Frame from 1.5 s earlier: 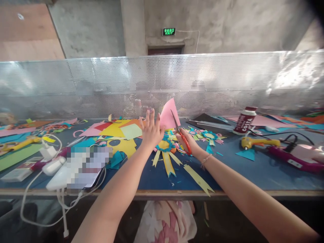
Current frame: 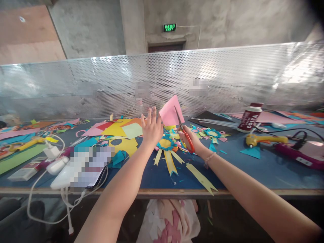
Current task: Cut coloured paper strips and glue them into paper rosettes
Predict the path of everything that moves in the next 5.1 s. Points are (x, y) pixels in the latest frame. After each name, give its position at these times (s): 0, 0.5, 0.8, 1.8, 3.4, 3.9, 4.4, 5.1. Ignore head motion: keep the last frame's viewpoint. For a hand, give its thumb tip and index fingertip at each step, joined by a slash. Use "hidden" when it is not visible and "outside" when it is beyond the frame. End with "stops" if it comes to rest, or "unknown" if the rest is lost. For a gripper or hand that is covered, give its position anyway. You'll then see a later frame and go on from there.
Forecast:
pink paper sheet: (171, 112) (174, 107) (175, 107) (174, 111) (168, 118) (168, 118) (171, 121) (170, 121)
left hand: (161, 124)/(163, 114) (162, 125)/(164, 109) (165, 120)/(162, 107) (150, 112)/(161, 111) (167, 122)/(164, 127) (166, 122)/(164, 126) (171, 124)/(168, 126) (170, 124)/(168, 127)

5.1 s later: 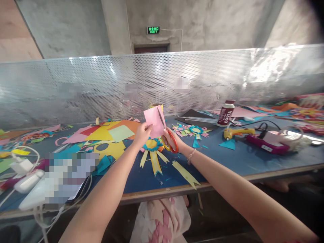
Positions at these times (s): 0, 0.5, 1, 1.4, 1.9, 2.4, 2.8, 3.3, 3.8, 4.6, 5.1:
red-handled scissors: (167, 132) (168, 131) (170, 130) (169, 131) (171, 129) (170, 127) (175, 130) (185, 140) (186, 141) (189, 142) (189, 142)
pink paper sheet: (154, 122) (157, 124) (159, 126) (159, 126) (159, 127) (157, 128) (156, 126) (162, 126) (166, 129) (179, 124) (169, 125)
left hand: (154, 125)/(153, 128) (156, 127)/(156, 130) (157, 128)/(156, 132) (157, 129)/(157, 132) (158, 129)/(157, 132) (154, 129)/(155, 131) (147, 126)/(152, 127) (151, 130)/(153, 132) (157, 133)/(158, 137) (156, 137)/(156, 139) (154, 139)/(155, 140)
right hand: (162, 129)/(164, 134) (163, 128)/(164, 134) (165, 127)/(164, 132) (164, 126)/(166, 134) (167, 125)/(164, 133) (165, 125)/(168, 132) (175, 131)/(177, 127) (184, 136)/(184, 134) (165, 133)/(162, 128) (187, 127)/(191, 119) (173, 140)/(178, 139)

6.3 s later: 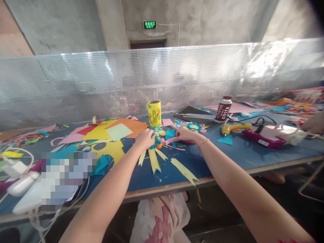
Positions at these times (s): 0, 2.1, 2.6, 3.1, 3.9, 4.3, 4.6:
yellow hot glue gun: (234, 128) (234, 128) (218, 121) (203, 119) (180, 116) (175, 117) (174, 118)
left hand: (154, 136)/(154, 135) (161, 136)/(157, 135) (164, 135)/(158, 135) (162, 135)/(158, 134) (153, 132)/(152, 132) stops

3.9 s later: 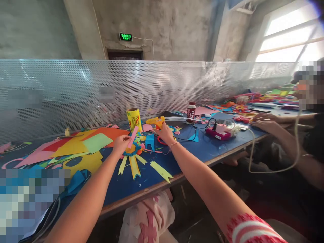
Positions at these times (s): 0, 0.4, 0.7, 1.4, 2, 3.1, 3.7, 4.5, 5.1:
yellow hot glue gun: (156, 122) (152, 123) (151, 123) (151, 123) (153, 123) (161, 134) stops
left hand: (132, 138)/(132, 139) (132, 139)/(132, 140) (133, 139)/(133, 141) (133, 139)/(133, 140) (130, 135)/(130, 136) (133, 134)/(131, 135) (135, 134)/(135, 135) (138, 135)/(138, 135) (140, 136)/(140, 136)
right hand: (154, 129)/(160, 126) (153, 130)/(157, 126) (153, 130)/(156, 126) (153, 130)/(156, 127) (152, 131)/(158, 127) (139, 142)/(135, 139) (135, 141)/(135, 142) (138, 136)/(139, 138) (138, 136)/(142, 139)

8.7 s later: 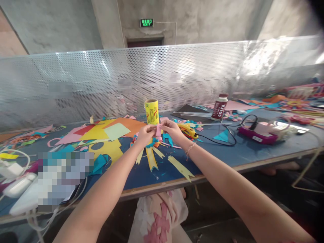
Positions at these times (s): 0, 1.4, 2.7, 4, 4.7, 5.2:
pink paper strip: (158, 130) (149, 127) (150, 129) (147, 125) (144, 119) (153, 118)
yellow hot glue gun: (185, 127) (181, 125) (166, 117) (181, 124) (184, 126) (184, 126)
left hand: (158, 128)/(158, 128) (151, 125)/(149, 125) (152, 126)/(148, 127) (150, 122)/(146, 124) (146, 119)/(142, 123) (145, 121)/(144, 123)
right hand: (159, 125)/(162, 127) (178, 130)/(185, 128) (170, 123)/(173, 118) (182, 127)/(187, 123) (146, 123)/(147, 124) (152, 119)/(154, 121)

